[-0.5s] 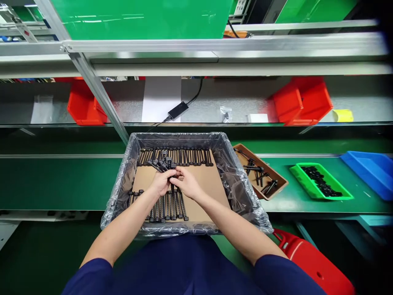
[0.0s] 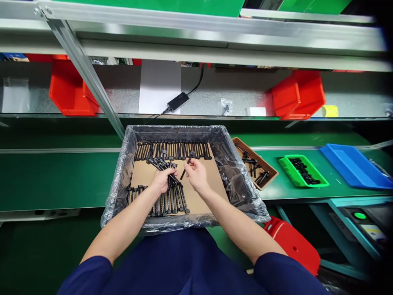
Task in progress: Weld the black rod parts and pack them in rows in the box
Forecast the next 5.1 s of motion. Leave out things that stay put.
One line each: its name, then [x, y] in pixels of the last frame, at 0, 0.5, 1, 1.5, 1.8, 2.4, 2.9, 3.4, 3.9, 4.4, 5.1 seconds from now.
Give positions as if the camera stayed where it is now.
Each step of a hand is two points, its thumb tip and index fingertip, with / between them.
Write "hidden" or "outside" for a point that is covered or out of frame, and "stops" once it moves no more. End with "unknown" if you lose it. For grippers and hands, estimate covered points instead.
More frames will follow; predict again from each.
bunch of black rods: [163, 168] [157, 165] [168, 170] [161, 167] [164, 167] [173, 173] [173, 172] [173, 175] [179, 178] [172, 172] [179, 177]
black rod with head: [187, 166] [186, 195] [188, 194] [188, 194] [188, 194] hidden hidden hidden hidden hidden hidden
black rod with head: hidden hidden hidden [200, 174] [191, 196] [192, 202] hidden hidden hidden hidden hidden
black rod with head: hidden hidden hidden hidden hidden [185, 176] [194, 182] [192, 195] [197, 196] [197, 196] hidden
black rod with head: hidden hidden hidden hidden hidden hidden hidden hidden [192, 178] [199, 197] [200, 197]
left hand: [176, 169]/[175, 168] [169, 166]/[166, 164] [180, 174]/[178, 174] [172, 169]/[171, 166] [176, 171]/[172, 169] [185, 178]/[180, 175] [185, 174]/[179, 173] [186, 177]/[180, 176] [191, 179]/[186, 178] [181, 172]/[179, 173] [192, 179]/[189, 178]
right hand: [184, 165]/[185, 162] [186, 198]/[188, 194] [184, 177]/[185, 181] [197, 169]/[199, 171] [192, 207]/[192, 208] [184, 178]/[184, 181] [188, 182]/[194, 182] [188, 195]/[192, 193] [188, 176]/[187, 178] [198, 201]/[200, 203] [190, 172]/[190, 175]

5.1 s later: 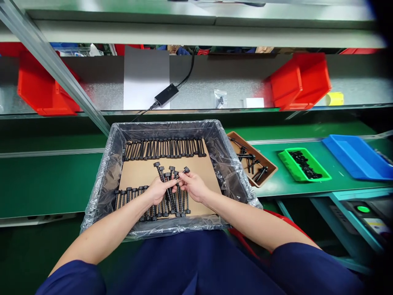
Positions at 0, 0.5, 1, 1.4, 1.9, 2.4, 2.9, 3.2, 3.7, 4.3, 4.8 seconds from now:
black rod with head: [185, 179] [196, 186] [190, 195] hidden hidden hidden hidden hidden hidden hidden hidden
black rod with head: hidden hidden hidden [178, 181] [194, 197] [192, 200] hidden hidden hidden hidden hidden
black rod with head: hidden hidden hidden hidden hidden hidden [198, 180] [196, 194] [194, 199] hidden hidden
black rod with head: hidden hidden hidden hidden hidden hidden hidden hidden [178, 187] [199, 190] [197, 200]
left hand: [179, 181]/[177, 179] [174, 179]/[171, 175] [175, 180]/[171, 177] [179, 183]/[177, 181] [174, 182]/[174, 177] [178, 184]/[175, 179] [175, 183]/[174, 180] [176, 189]/[176, 185] [181, 187]/[177, 185] [176, 181]/[176, 182] [175, 185]/[175, 177]
right hand: [178, 172]/[179, 175] [190, 176]/[196, 178] [187, 192]/[193, 191] [175, 178]/[178, 181] [194, 202]/[197, 204] [187, 188]/[185, 190] [190, 176]/[197, 178] [191, 191]/[196, 190] [184, 184]/[186, 186] [200, 200]/[198, 201] [192, 195]/[190, 197]

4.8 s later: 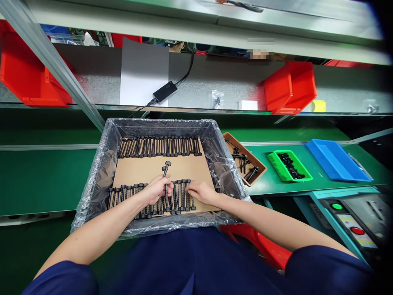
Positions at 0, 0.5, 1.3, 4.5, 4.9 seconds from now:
bunch of black rods: hidden hidden hidden [257, 145] [205, 164]
black rod with head: hidden [171, 189] [194, 194] hidden hidden
left hand: [171, 183]/[171, 175] [173, 177]/[174, 174] [172, 178]/[173, 180] [175, 172]/[168, 174] [207, 177]/[203, 167]
right hand: [187, 193]/[186, 195] [168, 186]/[168, 177] [193, 186]/[193, 186] [253, 151]/[254, 153] [208, 177]/[205, 170]

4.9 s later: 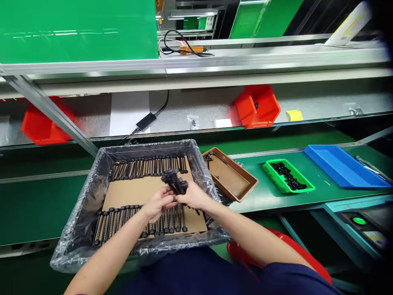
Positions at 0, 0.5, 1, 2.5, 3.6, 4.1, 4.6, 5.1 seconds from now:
bunch of black rods: [175, 184] [145, 191] [146, 189] [151, 195] [155, 199] [153, 199] stops
left hand: [173, 196]/[175, 186] [155, 193]/[157, 189] [157, 189]/[157, 189] [163, 198]/[160, 197] [166, 207]/[166, 202] [164, 204]/[164, 199] stops
right hand: [178, 196]/[175, 189] [157, 198]/[153, 194] [166, 192]/[165, 191] [185, 197]/[186, 199] [162, 203]/[164, 204] [185, 195]/[188, 198] [187, 201]/[190, 204] [174, 190]/[175, 193]

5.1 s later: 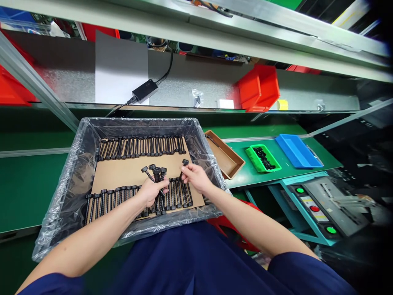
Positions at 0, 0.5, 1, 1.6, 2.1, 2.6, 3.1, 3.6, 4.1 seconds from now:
black rod with head: [184, 170] [190, 191] hidden hidden hidden hidden hidden hidden hidden
black rod with head: hidden hidden [172, 190] [196, 188] [194, 190] hidden hidden hidden hidden
black rod with head: hidden hidden hidden hidden [169, 178] [179, 178] [196, 192] [198, 193] [198, 195]
left hand: [172, 182]/[168, 180] [169, 187]/[170, 182] [176, 190]/[171, 186] [174, 187]/[170, 182] [176, 187]/[168, 183] [174, 182]/[170, 181] [172, 179]/[169, 182] [172, 179]/[169, 184] [171, 183]/[170, 182]
right hand: [179, 169]/[179, 173] [193, 198]/[194, 199] [172, 184]/[173, 189] [190, 181]/[194, 183] [187, 181]/[187, 186] [179, 186]/[179, 185] [194, 192]/[197, 194] [197, 191]/[193, 190] [196, 186]/[196, 188]

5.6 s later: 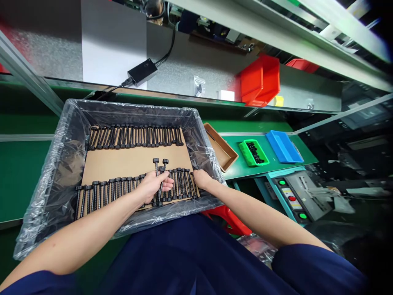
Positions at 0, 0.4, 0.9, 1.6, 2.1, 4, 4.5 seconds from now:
bunch of black rods: [160, 173] [155, 167] [6, 198] [42, 182] [6, 193] hidden hidden
black rod with head: hidden [160, 161] [105, 170] [102, 175] [100, 178] stops
black rod with head: hidden hidden hidden [44, 182] [97, 170] [101, 173] [101, 173]
left hand: [170, 171]/[171, 176] [166, 163]/[169, 163] [21, 187]/[38, 181] [59, 183]/[70, 183] outside/[30, 178] unknown
right hand: [196, 179]/[194, 179] [158, 174]/[158, 175] [114, 169]/[115, 170] [42, 179]/[56, 177] [110, 158]/[113, 159] [196, 130]/[203, 135] [203, 136]/[204, 136]

